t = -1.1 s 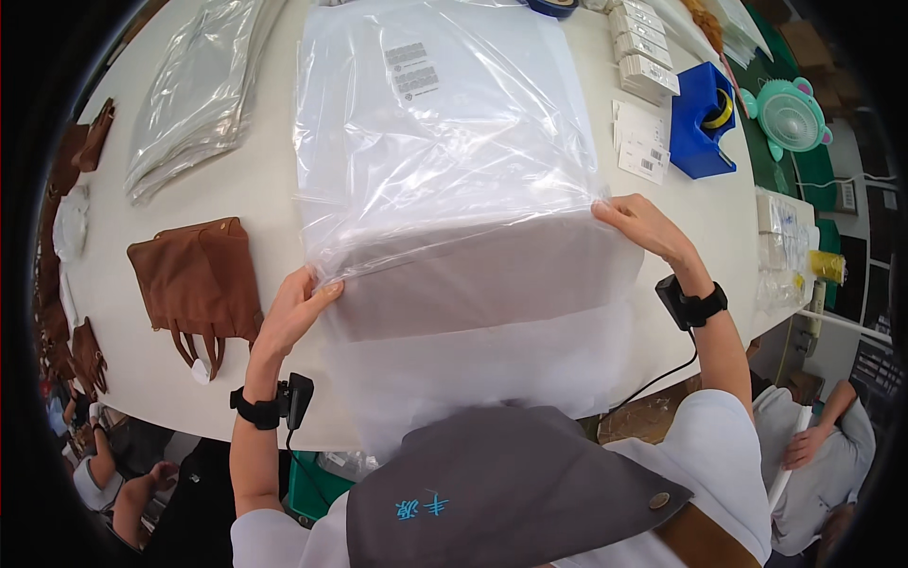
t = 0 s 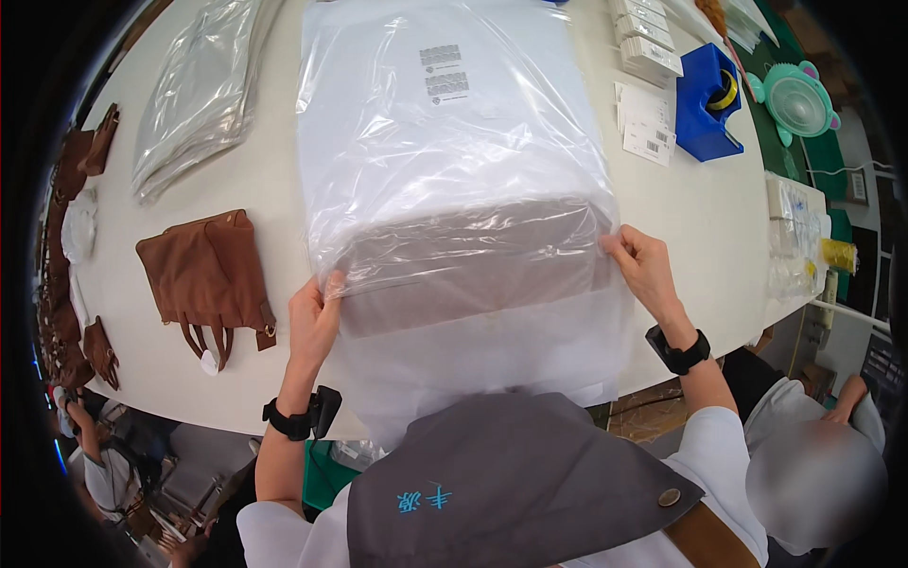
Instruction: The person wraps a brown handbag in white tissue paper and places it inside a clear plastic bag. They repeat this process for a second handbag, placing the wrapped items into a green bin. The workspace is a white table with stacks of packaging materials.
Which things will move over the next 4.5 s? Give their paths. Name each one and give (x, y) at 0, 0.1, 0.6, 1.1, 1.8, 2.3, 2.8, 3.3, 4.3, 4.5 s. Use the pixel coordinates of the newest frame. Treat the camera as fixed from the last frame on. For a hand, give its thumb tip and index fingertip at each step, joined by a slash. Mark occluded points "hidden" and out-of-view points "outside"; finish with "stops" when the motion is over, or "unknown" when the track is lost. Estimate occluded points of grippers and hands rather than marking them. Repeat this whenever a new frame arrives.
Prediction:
clear plastic bag: (454, 128) (459, 136) (458, 164) (458, 181) (471, 280) (467, 198) (471, 187) (493, 185) (467, 194) (467, 189)
tissue-wrapped handbag: (471, 273) (471, 273) (471, 273) (471, 273) (470, 287) (456, 149) (458, 144) (485, 148) (478, 194) (478, 194)
white barcode label: (648, 143) (648, 143) (648, 143) (648, 143) (648, 143) (648, 143) (648, 143) (661, 153) (539, 114) (550, 112)
left hand: (341, 275)/(342, 276) (351, 288)/(345, 282) (355, 345)/(349, 323) (363, 352)/(346, 319) (392, 438)/(399, 428) (372, 378)/(367, 350) (414, 254)/(400, 200) (501, 285)/(514, 257) (532, 304)/(535, 306) (531, 306)/(533, 308)
right hand: (607, 242)/(613, 250) (613, 244)/(613, 251) (615, 299)/(627, 303) (612, 310)/(632, 324) (608, 390)/(595, 397) (648, 280)/(641, 271) (572, 185)/(577, 143) (644, 177)/(645, 159) (506, 144)/(519, 101) (497, 167)/(512, 123)

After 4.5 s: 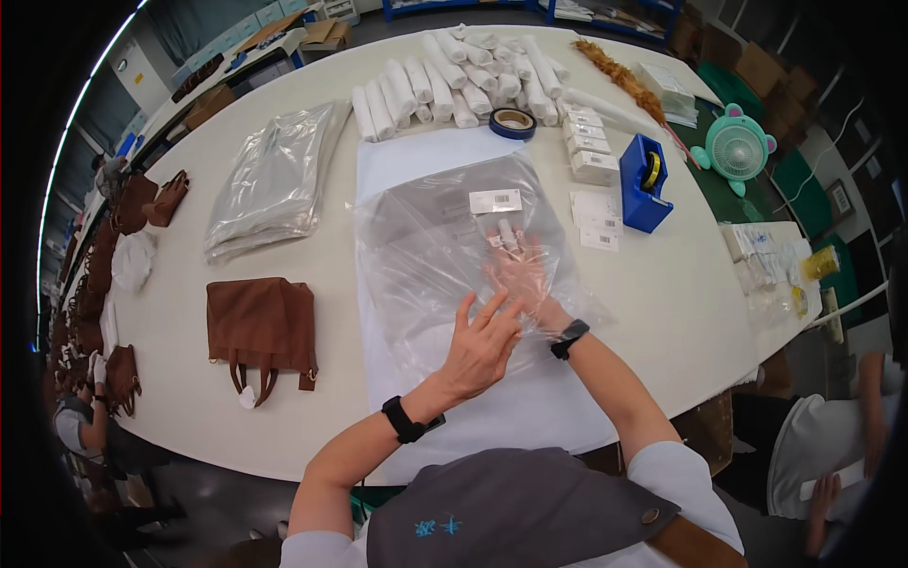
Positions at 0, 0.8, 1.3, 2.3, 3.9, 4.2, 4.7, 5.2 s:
clear plastic bag: (465, 256) (476, 280) (477, 267) (464, 257) (476, 279) (467, 282) (471, 283) (486, 282)
left hand: (514, 335)/(514, 334) (496, 312)/(484, 264) (498, 302)/(503, 293) (511, 324)/(515, 317) (451, 238)/(444, 200) (437, 236)/(430, 203) (445, 300)/(449, 270) (404, 319)/(388, 286)
right hand: (492, 262)/(499, 228) (531, 290)/(532, 286) (514, 346)/(510, 344) (492, 241)/(494, 218) (493, 211)/(487, 180) (486, 200)/(483, 172) (492, 254)/(485, 224) (482, 349)/(473, 312)

